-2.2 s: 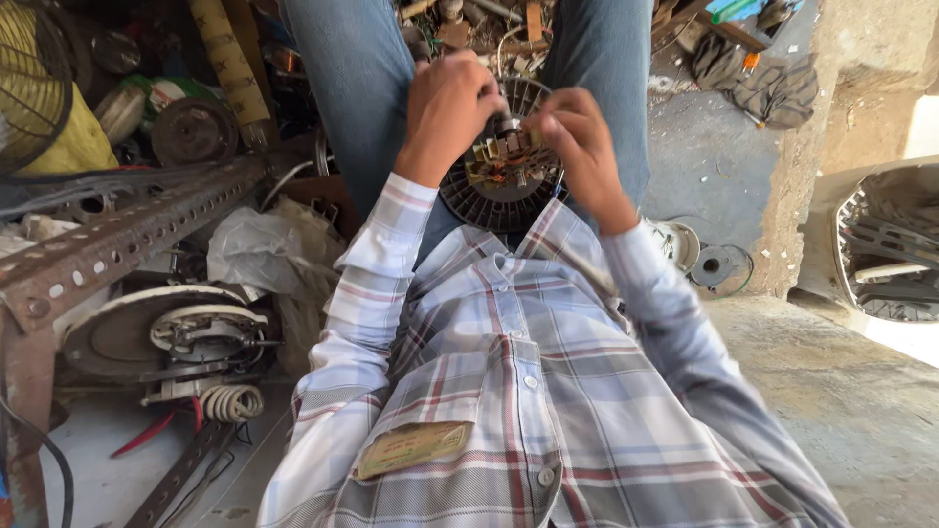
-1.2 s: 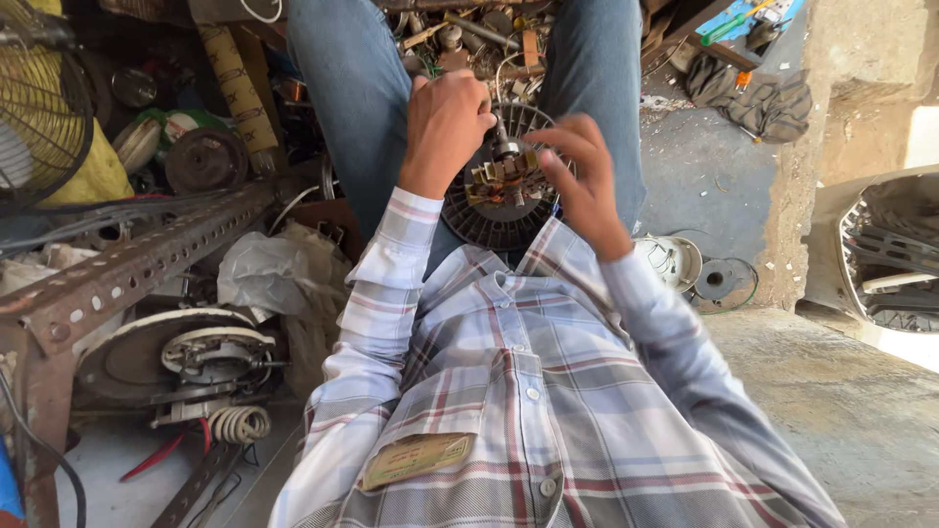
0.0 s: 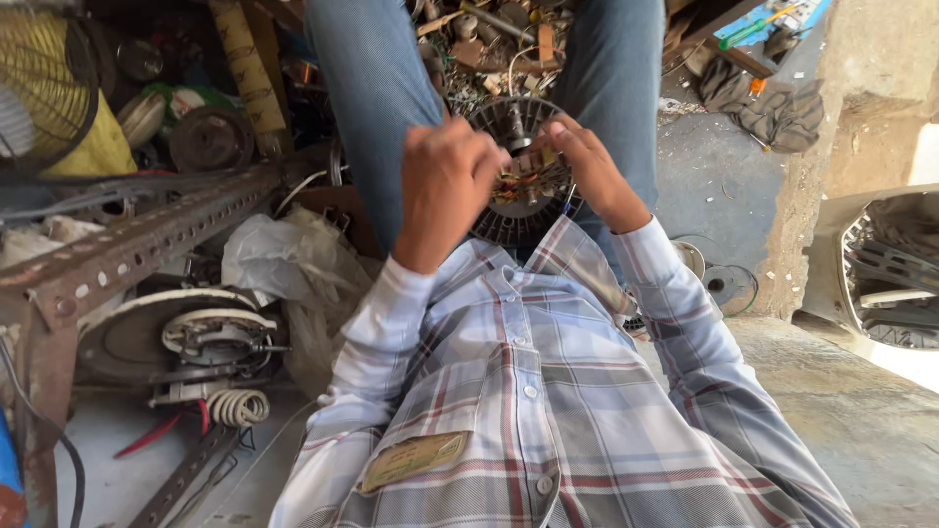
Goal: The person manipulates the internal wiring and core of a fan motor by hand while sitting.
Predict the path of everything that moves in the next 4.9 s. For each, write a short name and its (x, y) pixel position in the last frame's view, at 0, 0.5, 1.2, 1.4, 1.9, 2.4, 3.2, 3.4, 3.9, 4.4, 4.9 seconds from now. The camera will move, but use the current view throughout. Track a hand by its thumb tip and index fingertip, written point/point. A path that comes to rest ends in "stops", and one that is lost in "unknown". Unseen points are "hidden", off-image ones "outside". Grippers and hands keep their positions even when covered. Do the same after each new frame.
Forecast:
fan motor stator with shaft and copper windings: (525, 169) (526, 162) (523, 165) (525, 164) (516, 158) (518, 170) (522, 166) (516, 159) (516, 164) (504, 171) (528, 154)
left hand: (509, 154)/(490, 160) (529, 206)/(520, 217) (491, 137)/(476, 149) (505, 163)/(491, 169) (514, 218)/(512, 225) (553, 106)/(538, 102) (504, 156)/(487, 161) (517, 192)/(504, 197) (499, 170)/(492, 163) (510, 207)/(508, 206) (529, 186)/(522, 190)
right hand: (556, 126)/(536, 140) (537, 217)/(534, 204) (563, 129)/(543, 143) (568, 136)/(541, 135) (532, 216)/(518, 198) (537, 180)/(539, 179) (565, 141)/(546, 133) (551, 176)/(553, 146) (531, 187)/(523, 152) (503, 136)/(520, 136) (534, 194)/(539, 186)

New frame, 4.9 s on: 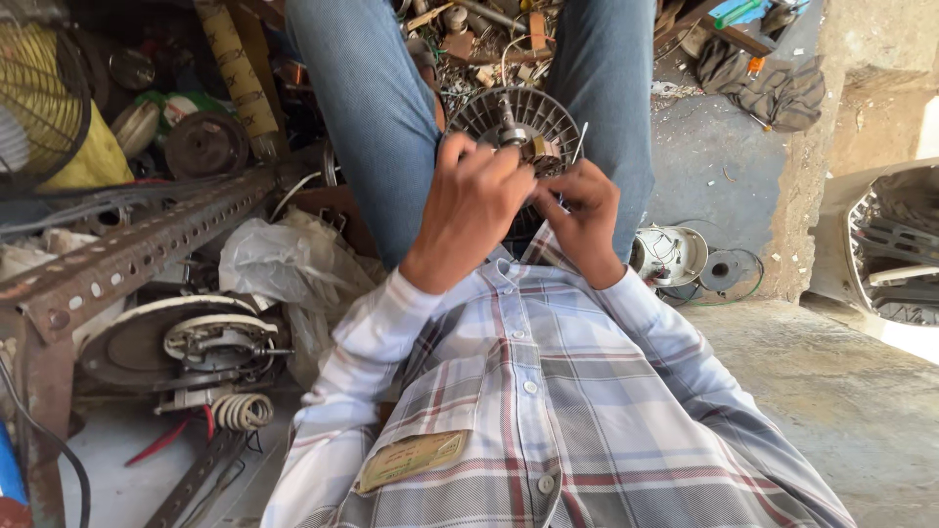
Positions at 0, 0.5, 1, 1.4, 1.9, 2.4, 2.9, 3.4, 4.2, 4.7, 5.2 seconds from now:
fan motor stator with shaft and copper windings: (525, 153) (516, 161) (514, 160) (516, 171) (516, 170) (517, 171) (514, 163) (513, 161) (516, 165) (518, 157) (545, 165)
left hand: (526, 186)/(520, 190) (503, 115)/(482, 120) (513, 219)/(506, 226) (539, 109)/(513, 112) (552, 92)/(528, 94) (495, 125)/(470, 135) (485, 148)/(476, 149) (527, 232)/(518, 226) (502, 116)/(480, 125) (520, 205)/(512, 215) (554, 140)/(537, 150)
right hand: (532, 192)/(538, 185) (543, 126)/(527, 140) (528, 216)/(518, 200) (540, 189)/(545, 179) (543, 185)/(546, 177) (545, 118)/(523, 144) (549, 132)/(524, 137) (552, 139)/(554, 118) (547, 125)/(526, 144) (533, 220)/(526, 203) (533, 173)/(538, 172)

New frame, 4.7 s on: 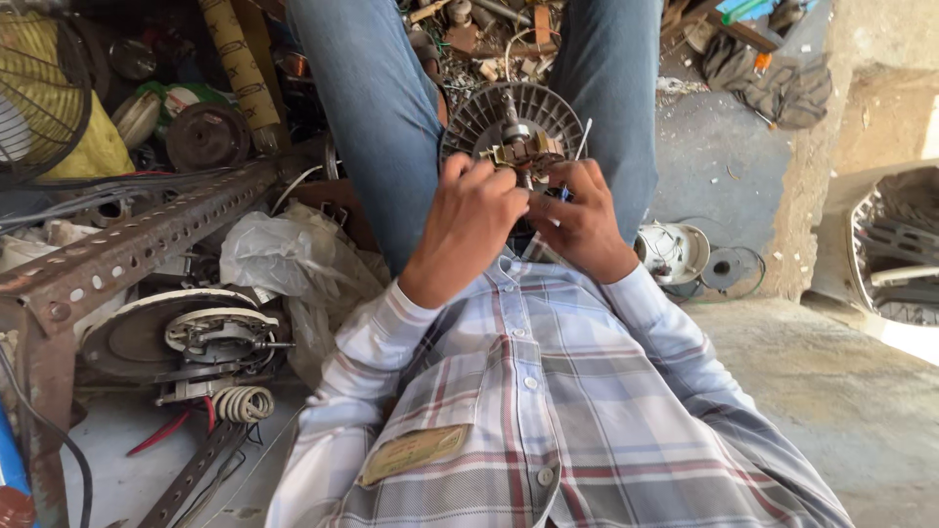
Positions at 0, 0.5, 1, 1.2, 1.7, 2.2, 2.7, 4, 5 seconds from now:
fan motor stator with shaft and copper windings: (521, 154) (548, 162) (521, 165) (526, 160) (533, 156) (520, 168) (523, 158) (524, 174) (519, 167)
left hand: (522, 202)/(514, 212) (557, 136)/(539, 147) (510, 100)/(494, 103) (504, 163)/(488, 169) (521, 193)/(518, 198) (503, 106)/(493, 106) (529, 228)/(521, 233) (574, 140)/(561, 135) (544, 94)/(529, 91)
right hand: (536, 217)/(529, 200) (535, 170)/(541, 169) (555, 119)/(532, 146) (556, 110)/(535, 136) (533, 205)/(536, 191) (548, 135)/(540, 151) (533, 215)/(530, 198) (553, 164)/(559, 164) (544, 176)/(548, 180)

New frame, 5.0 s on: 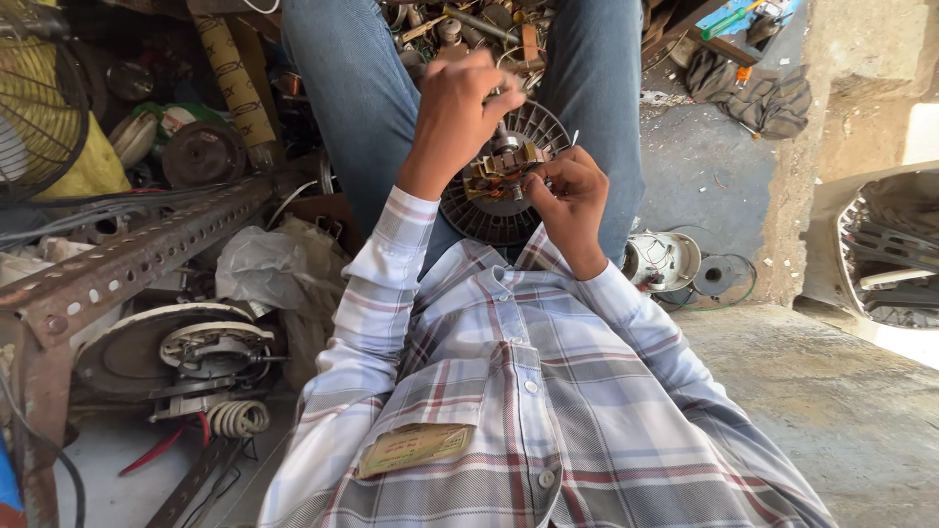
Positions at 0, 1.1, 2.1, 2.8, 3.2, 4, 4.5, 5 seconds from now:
fan motor stator with shaft and copper windings: (506, 169) (502, 166) (514, 158) (508, 169) (499, 174) (486, 166) (515, 177) (529, 161)
left hand: (528, 97)/(513, 94) (482, 181)/(474, 181) (514, 199)/(509, 201) (493, 122)/(479, 123) (480, 112)/(467, 117) (472, 113)/(466, 107) (510, 221)/(506, 220) (528, 195)/(526, 199)
right hand: (530, 177)/(535, 181) (526, 131)/(500, 150) (519, 206)/(524, 195) (547, 172)/(561, 150) (520, 204)/(521, 194) (523, 135)/(508, 165) (556, 132)/(526, 165) (534, 201)/(542, 191)

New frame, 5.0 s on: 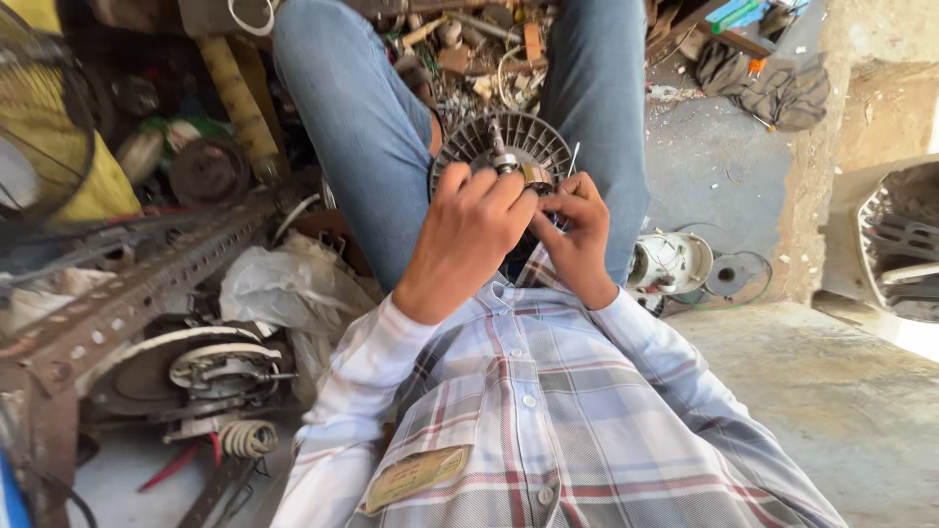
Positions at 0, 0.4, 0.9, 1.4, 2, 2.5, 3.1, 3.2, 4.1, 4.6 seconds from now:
fan motor stator with shaft and copper windings: (521, 173) (512, 194) (508, 183) (529, 192) (507, 177) (538, 188) (510, 184) stops
left hand: (516, 214)/(514, 218) (503, 136)/(492, 135) (500, 225)/(492, 224) (513, 167)/(509, 175) (486, 190)/(476, 197) (522, 180)/(517, 189) (483, 177)/(472, 182) (503, 214)/(493, 213) (500, 120)/(492, 130) (510, 222)/(501, 220)
right hand: (528, 214)/(536, 204) (549, 186)/(549, 170) (524, 139)/(509, 160) (520, 210)/(526, 203) (530, 132)/(510, 153) (525, 212)/(531, 202) (531, 140)/(517, 153) (534, 147)/(515, 161) (530, 185)/(532, 184) (532, 149)/(519, 156)

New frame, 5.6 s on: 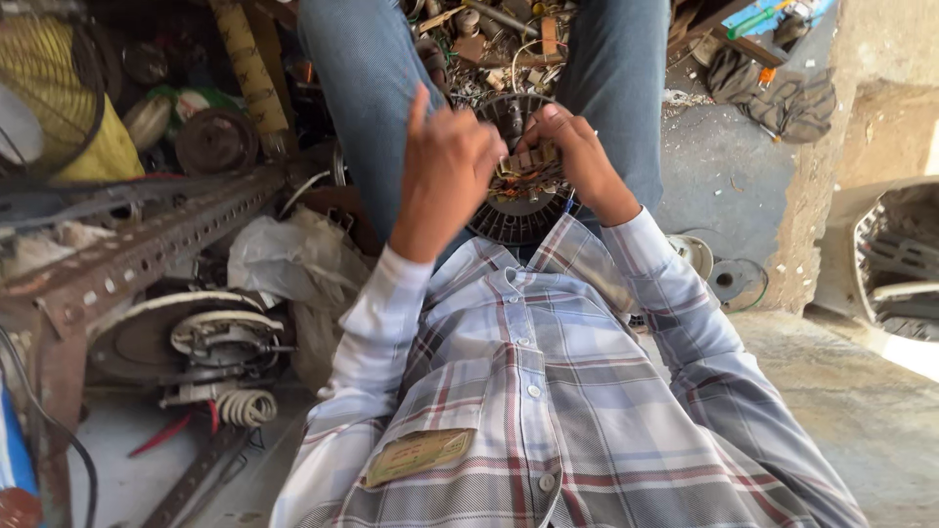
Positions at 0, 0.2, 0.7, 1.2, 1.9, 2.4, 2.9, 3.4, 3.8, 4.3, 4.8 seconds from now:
left hand: (502, 144)/(491, 152) (516, 208)/(508, 207) (539, 114)/(529, 123) (498, 150)/(485, 158) (540, 113)/(530, 123) (506, 166)/(493, 167) (528, 180)/(523, 187) (497, 115)/(484, 121) (507, 173)/(498, 174) (517, 215)/(513, 217) (530, 104)/(515, 107)
right hand: (548, 105)/(528, 134) (555, 117)/(540, 117) (532, 186)/(538, 179) (550, 116)/(535, 136) (534, 190)/(544, 183) (548, 115)/(530, 144) (533, 202)/(539, 191) (545, 126)/(536, 156) (561, 150)/(547, 135) (528, 211)/(519, 188) (536, 174)/(540, 176)

